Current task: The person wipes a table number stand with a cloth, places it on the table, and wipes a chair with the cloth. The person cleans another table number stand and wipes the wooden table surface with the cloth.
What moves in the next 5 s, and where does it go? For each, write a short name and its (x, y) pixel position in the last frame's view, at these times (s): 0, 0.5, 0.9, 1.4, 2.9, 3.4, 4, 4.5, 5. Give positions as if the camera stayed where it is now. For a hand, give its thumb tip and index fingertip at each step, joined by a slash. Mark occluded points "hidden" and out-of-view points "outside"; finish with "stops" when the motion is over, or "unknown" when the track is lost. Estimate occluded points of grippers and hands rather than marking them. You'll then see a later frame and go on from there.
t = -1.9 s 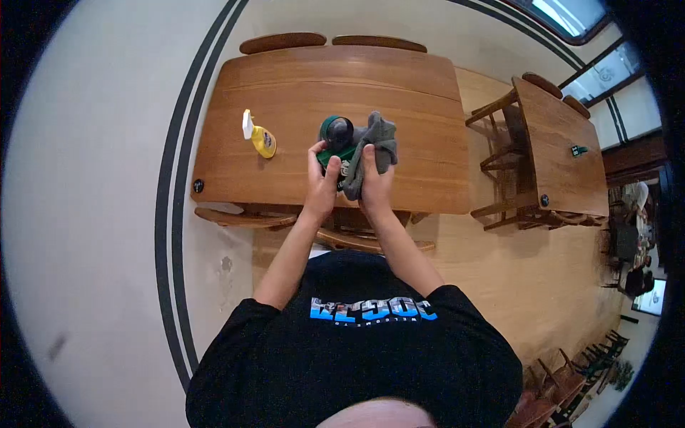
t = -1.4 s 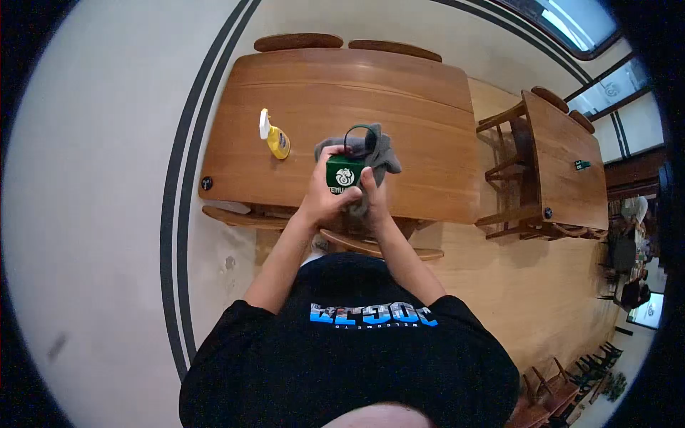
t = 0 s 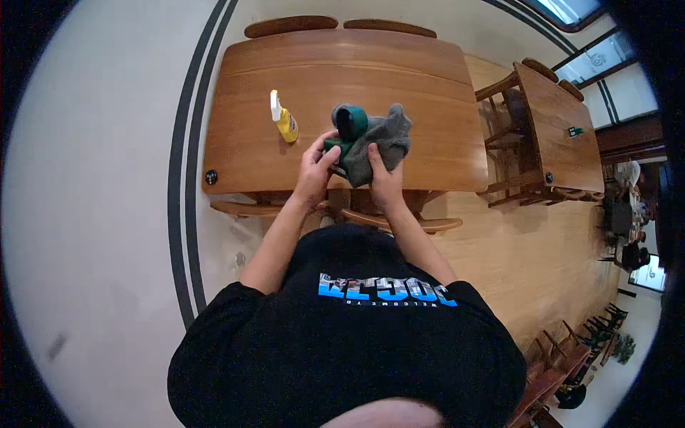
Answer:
green table number stand (17): (342, 139) (310, 144) (305, 142) (311, 132) (367, 131) (383, 145) (403, 157) (386, 149) (361, 145)
gray cleaning cloth: (381, 141) (365, 140) (350, 131) (355, 130) (396, 159) (416, 162) (426, 133) (417, 141) (428, 153)
left hand: (341, 154)/(335, 129) (304, 145)/(314, 130) (287, 140)/(312, 134) (292, 122)/(314, 123) (365, 138)/(355, 122) (392, 161)/(380, 140) (409, 176)/(402, 136) (396, 166)/(377, 122) (368, 156)/(352, 130)
right hand: (370, 147)/(372, 139) (376, 147)/(365, 134) (331, 144)/(336, 133) (341, 128)/(351, 122) (408, 146)/(386, 140) (421, 147)/(405, 143) (414, 137)/(410, 134) (407, 140)/(404, 140) (416, 159)/(420, 152)

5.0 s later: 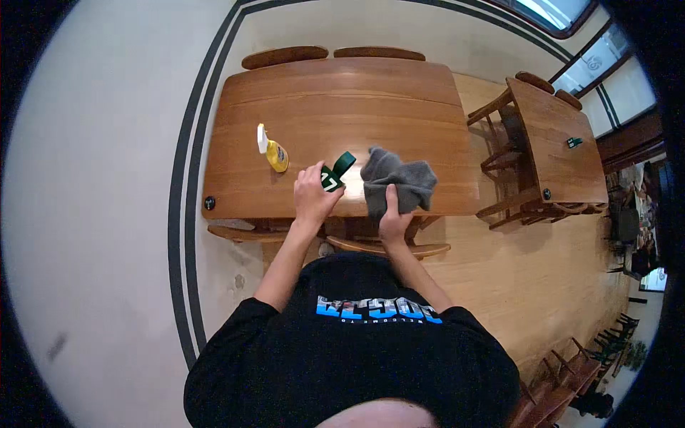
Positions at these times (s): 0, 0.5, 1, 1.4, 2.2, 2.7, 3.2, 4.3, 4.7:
green table number stand (17): (334, 175) (331, 180) (328, 185) (334, 179) (363, 187) (373, 204) (365, 201) (310, 194) (297, 202)
gray cleaning cloth: (397, 181) (343, 180) (350, 169) (391, 152) (389, 154) (387, 180) (399, 189) (344, 174) (346, 179)
left hand: (340, 186)/(325, 162) (334, 193)/(331, 176) (331, 189)/(334, 162) (337, 194)/(331, 166) (358, 201)/(357, 173) (369, 197)/(362, 174) (364, 203)/(355, 180) (322, 208)/(321, 183) (311, 215)/(307, 189)
right hand: (384, 187)/(391, 180) (341, 206)/(338, 188) (341, 187)/(341, 170) (396, 162)/(401, 151) (390, 172)/(391, 156) (389, 204)/(393, 182) (408, 204)/(410, 184) (328, 180)/(341, 169) (341, 181)/(350, 174)

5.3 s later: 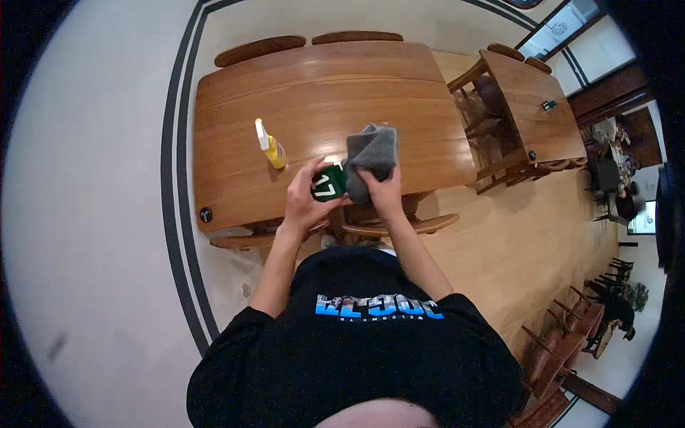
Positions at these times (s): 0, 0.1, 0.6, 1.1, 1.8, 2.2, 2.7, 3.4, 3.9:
green table number stand (17): (330, 183) (330, 183) (341, 173) (353, 145) (326, 105) (331, 110) stops
gray cleaning cloth: (371, 157) (364, 156) (388, 154) (383, 143) (432, 160) (447, 136) (446, 144) (468, 190) (498, 190)
yellow spray bottle: (272, 148) (272, 148) (272, 148) (272, 148) (272, 148) (272, 148) (269, 148) (354, 179) (493, 205)
left hand: (346, 198)/(332, 161) (347, 199)/(326, 154) (350, 192)/(328, 148) (360, 160)/(342, 133) (336, 108)/(315, 106) (341, 117)/(314, 110) (271, 158)/(250, 163) (356, 167)/(354, 152) (499, 201)/(498, 189)
right hand: (364, 167)/(373, 153) (357, 169)/(366, 153) (396, 155)/(389, 145) (381, 154)/(384, 142) (439, 156)/(433, 152) (457, 130)/(447, 123) (449, 125)/(437, 123) (489, 179)/(484, 176) (508, 187)/(495, 173)

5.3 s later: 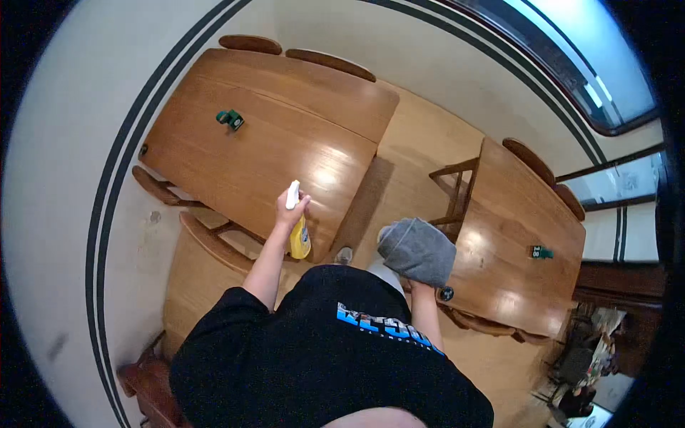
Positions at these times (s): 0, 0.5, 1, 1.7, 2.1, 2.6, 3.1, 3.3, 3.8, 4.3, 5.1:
gray cleaning cloth: (416, 251) (462, 168) (370, 122) (319, 185) (359, 116) (310, 99) (336, 120) (301, 92) (354, 112) (353, 100) (362, 113)
yellow spray bottle: (298, 225) (338, 168) (330, 199) (315, 209) (304, 163) (316, 138) (315, 122) (326, 122) (345, 116) (338, 112) (332, 114)
left hand: (304, 195)/(300, 192) (330, 150)/(327, 150) (316, 188)/(310, 185) (303, 214)/(296, 216) (296, 168)/(288, 168) (315, 148)/(303, 148) (313, 136)/(303, 138) (323, 137)/(316, 140) (339, 131)/(331, 134) (336, 128)/(323, 130) (369, 131)/(360, 138)
right hand: (398, 240)/(403, 227) (449, 163)/(449, 158) (364, 123)/(358, 121) (341, 199)/(320, 199) (357, 141)/(350, 123) (314, 118)/(299, 105) (355, 130)/(334, 128) (307, 107)/(292, 98) (379, 125)/(357, 122) (366, 121)/(347, 106) (375, 131)/(359, 123)

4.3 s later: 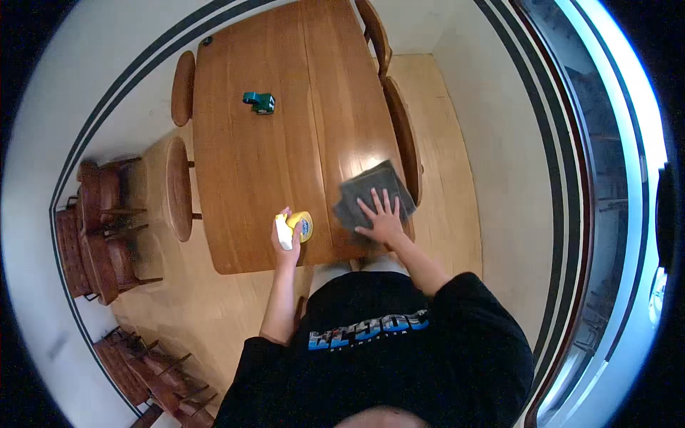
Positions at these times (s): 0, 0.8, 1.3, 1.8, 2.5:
gray cleaning cloth: (374, 199) (366, 217) (365, 225) (371, 221) (370, 177)
left hand: (299, 223)/(289, 212) (314, 261)/(311, 249) outside (290, 305)/(320, 284) (303, 223)/(283, 213)
right hand: (356, 229)/(359, 198) (355, 242)/(351, 223) (349, 244)/(350, 224) (363, 242)/(356, 223) (372, 202)/(359, 186)

